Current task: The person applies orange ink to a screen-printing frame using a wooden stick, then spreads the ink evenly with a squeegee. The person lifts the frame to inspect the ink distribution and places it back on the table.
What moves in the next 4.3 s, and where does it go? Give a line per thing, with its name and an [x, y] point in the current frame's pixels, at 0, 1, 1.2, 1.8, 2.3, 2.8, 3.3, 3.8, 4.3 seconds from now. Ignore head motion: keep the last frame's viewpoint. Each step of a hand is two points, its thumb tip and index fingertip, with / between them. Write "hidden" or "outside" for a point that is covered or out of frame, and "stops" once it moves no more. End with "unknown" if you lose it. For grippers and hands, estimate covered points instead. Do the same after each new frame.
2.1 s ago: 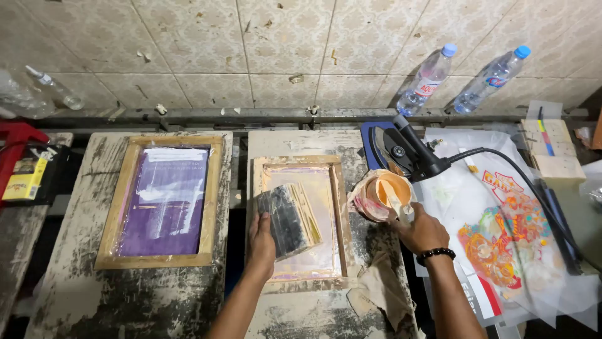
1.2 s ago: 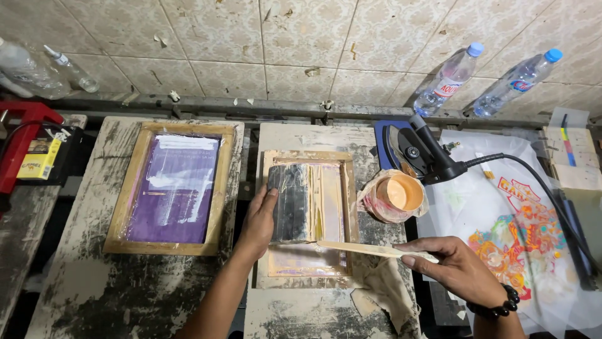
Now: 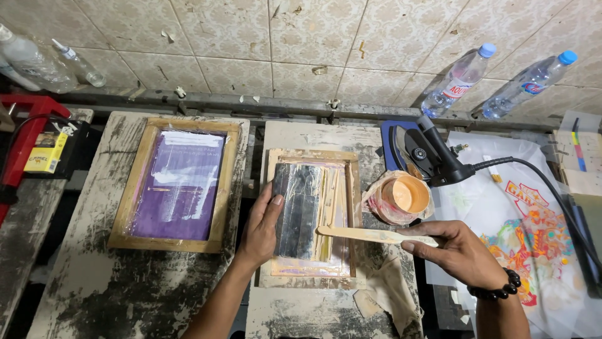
ink-stained wooden squeegee: [303, 212] [283, 232] [275, 230] [272, 232] [279, 224] [293, 217] [295, 219] [300, 234] [295, 250]
flat wooden ink stick: [376, 235] [362, 195] [332, 201] [326, 205] [350, 224] [345, 251] [346, 254] [359, 228] [350, 204]
left hand: [277, 200]/[270, 182] [256, 222]/[252, 204] [250, 222]/[245, 206] [248, 225]/[241, 210] [258, 214]/[252, 208] [276, 213]/[275, 210] [277, 212]/[280, 206] [281, 225]/[287, 217] [280, 236]/[296, 233]
right hand: [406, 249]/[395, 238] [374, 212]/[375, 204] [349, 223]/[346, 217] [337, 245]/[332, 222] [373, 253]/[366, 243] [385, 275]/[369, 262] [386, 272]/[367, 264] [397, 250]/[382, 235] [371, 232]/[372, 206]

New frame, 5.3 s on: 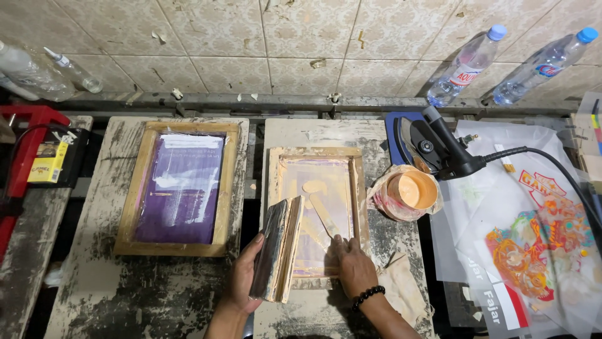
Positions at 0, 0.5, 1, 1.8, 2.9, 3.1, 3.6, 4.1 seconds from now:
flat wooden ink stick: [325, 218] [350, 209] [337, 204] [354, 229] [329, 216] [326, 214] [331, 226] [372, 229]
left hand: [261, 237]/[275, 231] [262, 235]/[270, 231] [257, 237]/[266, 230] [253, 237]/[261, 230] [255, 238]/[262, 231] stops
right hand: [342, 263]/[338, 235] [373, 251]/[366, 228] [346, 250]/[340, 220] [365, 263]/[359, 242] [351, 254]/[342, 233] [350, 260]/[339, 234] [355, 266]/[344, 241] [403, 255]/[392, 264]

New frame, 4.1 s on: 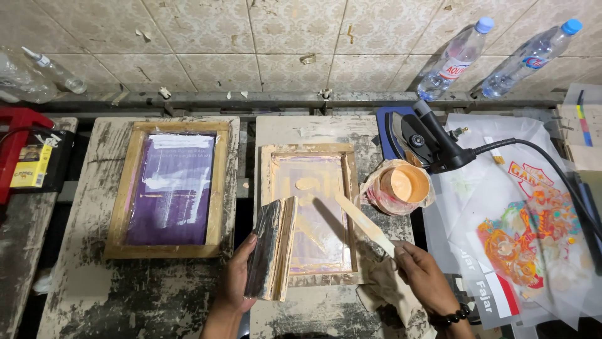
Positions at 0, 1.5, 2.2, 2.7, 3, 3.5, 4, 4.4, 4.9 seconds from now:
ink-stained wooden squeegee: [271, 249] [342, 187] [333, 189] [327, 188] [321, 190] [343, 183] [319, 184] [304, 184] [302, 191]
flat wooden ink stick: [366, 225] [418, 204] stops
left hand: [250, 238]/[260, 231] [278, 223]/[270, 209] [280, 224]/[269, 209] [281, 223]/[268, 206] [281, 226]/[268, 206] [281, 226]/[268, 208] [277, 223]/[268, 207] [276, 224]/[268, 207] [268, 223]/[265, 207]
right hand: [396, 249]/[386, 258] [337, 207]/[349, 197] [330, 191]/[331, 196] [326, 187]/[325, 198] [317, 193]/[319, 200] [345, 188]/[342, 194] [316, 188]/[317, 194] [310, 191]/[312, 185] [322, 194]/[318, 194]

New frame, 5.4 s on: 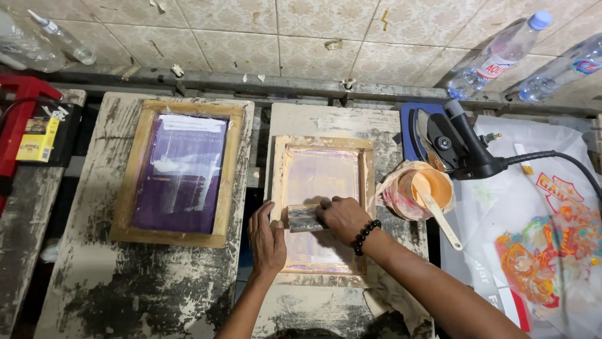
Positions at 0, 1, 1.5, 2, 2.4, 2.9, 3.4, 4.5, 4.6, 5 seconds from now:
ink-stained wooden squeegee: [315, 218] [320, 181] [319, 188] [323, 174] [320, 212] [317, 215] [321, 178] [321, 173] [321, 170] [317, 217]
right hand: [331, 226]/[328, 222] [329, 184]/[320, 174] [326, 191]/[323, 187] [334, 181]/[335, 177] [329, 207]/[329, 210] [325, 220]/[320, 210] [330, 181]/[332, 179] [332, 180]/[333, 172] [330, 177]/[332, 168] [330, 219]/[330, 217]

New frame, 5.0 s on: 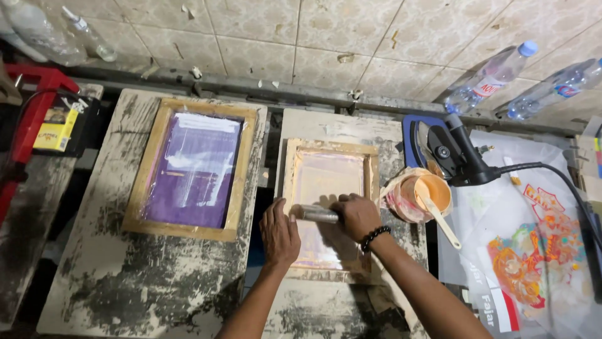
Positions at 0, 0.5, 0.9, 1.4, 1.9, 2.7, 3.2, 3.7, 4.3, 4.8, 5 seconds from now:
ink-stained wooden squeegee: [325, 216] [328, 213] [329, 174] [329, 195] [333, 190] [327, 183] [332, 177] [326, 214] [328, 216] [327, 183] [325, 211]
right hand: [338, 218]/[338, 216] [337, 213]/[335, 214] [338, 170]/[334, 170] [334, 192]/[332, 184] [343, 187]/[336, 182] [334, 185]/[331, 173] [343, 175]/[337, 170] [338, 210]/[331, 209] [337, 215]/[333, 209] [339, 187]/[339, 184] [334, 213]/[334, 213]

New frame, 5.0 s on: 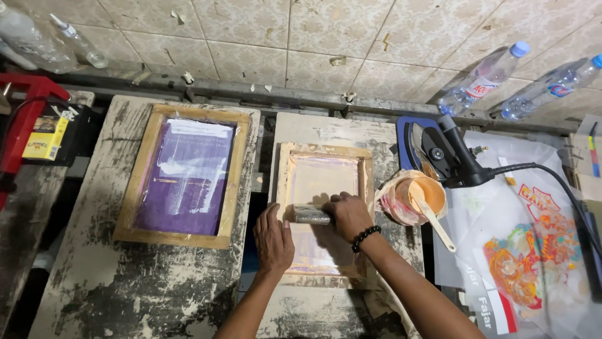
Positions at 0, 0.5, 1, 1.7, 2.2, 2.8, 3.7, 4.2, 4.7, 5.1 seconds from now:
ink-stained wooden squeegee: [320, 215] [319, 203] [321, 172] [325, 195] [326, 196] [319, 226] [321, 174] [321, 213] [325, 212] [321, 192]
right hand: [329, 217]/[330, 217] [324, 207]/[323, 206] [329, 170]/[322, 163] [333, 196]/[328, 188] [336, 195]/[329, 189] [333, 228]/[334, 229] [328, 172]/[325, 170] [328, 212]/[324, 211] [330, 213]/[325, 203] [331, 191]/[324, 187]

